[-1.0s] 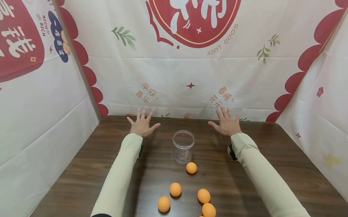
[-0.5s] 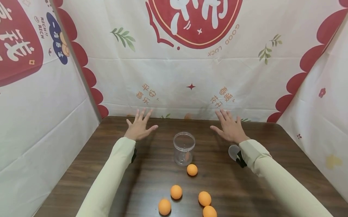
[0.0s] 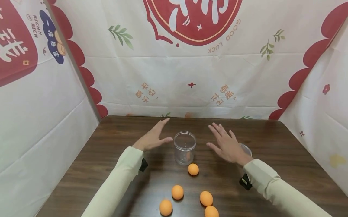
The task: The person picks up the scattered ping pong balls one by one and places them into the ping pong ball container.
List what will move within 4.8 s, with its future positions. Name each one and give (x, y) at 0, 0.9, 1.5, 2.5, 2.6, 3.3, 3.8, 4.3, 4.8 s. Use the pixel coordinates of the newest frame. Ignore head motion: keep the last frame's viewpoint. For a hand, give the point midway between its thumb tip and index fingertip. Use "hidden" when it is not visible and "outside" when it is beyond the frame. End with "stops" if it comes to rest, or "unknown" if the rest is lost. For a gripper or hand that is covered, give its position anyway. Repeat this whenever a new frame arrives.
orange ping pong ball: (194, 169) (194, 169) (195, 171) (204, 166) (206, 162) (189, 134) (184, 139) (183, 140) (179, 157)
left hand: (176, 128) (190, 139) stops
right hand: (214, 135) (196, 168) (197, 175) (205, 168) (206, 164) (190, 137) (185, 143) stops

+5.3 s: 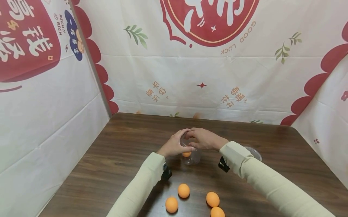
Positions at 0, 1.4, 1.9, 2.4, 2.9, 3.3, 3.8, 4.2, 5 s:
orange ping pong ball: (213, 199) (213, 199) (210, 199) (211, 197) (211, 182) (208, 158) (197, 136) (192, 136) (191, 140)
right hand: (193, 142) (206, 189) (207, 201) (211, 201) (212, 186) (207, 162) (197, 140) (193, 140) (192, 142)

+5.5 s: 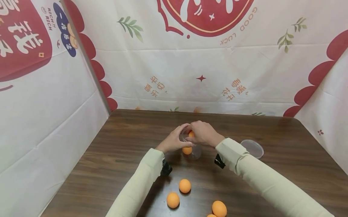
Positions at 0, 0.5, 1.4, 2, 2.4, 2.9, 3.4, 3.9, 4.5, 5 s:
orange ping pong ball: (191, 134) (197, 149) stops
orange ping pong ball: (219, 209) (219, 209) (219, 209) (219, 209) (219, 207) (219, 187) (211, 156) (201, 133) (193, 133) (192, 133)
right hand: (192, 137) (191, 137) (211, 173) (213, 210) (218, 215) (218, 191) (209, 160) (201, 137) (193, 137) (192, 137)

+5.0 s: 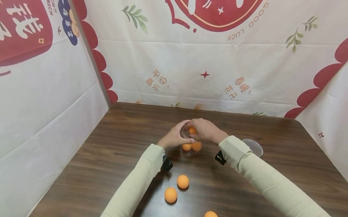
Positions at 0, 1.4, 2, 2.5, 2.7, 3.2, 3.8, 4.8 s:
orange ping pong ball: (192, 130) (191, 136) stops
right hand: (193, 134) (193, 134) (193, 134) (194, 133) (197, 131) (202, 130) (200, 132) (202, 133)

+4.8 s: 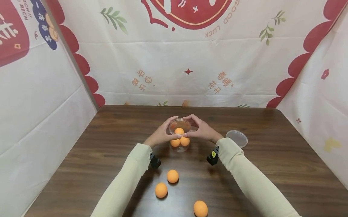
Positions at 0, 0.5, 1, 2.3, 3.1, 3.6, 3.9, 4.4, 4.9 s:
orange ping pong ball: (173, 176) (173, 176) (173, 176) (173, 167) (176, 121) (183, 124) (181, 126) (181, 127) (180, 140)
left hand: (184, 126) (176, 132) (187, 168) (179, 171) (185, 126) (192, 128) stops

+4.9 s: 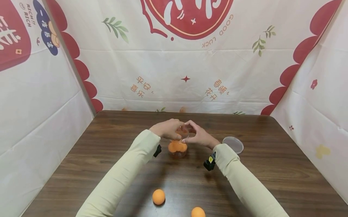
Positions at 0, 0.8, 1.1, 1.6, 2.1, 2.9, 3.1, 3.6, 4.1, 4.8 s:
orange ping pong ball: (159, 197) (159, 197) (159, 197) (159, 197) (159, 197) (160, 195) (159, 188) (158, 168) (159, 150) (163, 125)
left hand: (188, 135) (180, 133) (170, 139) (171, 167) (176, 196) (169, 199) (168, 192) (168, 171) (168, 151) (172, 128)

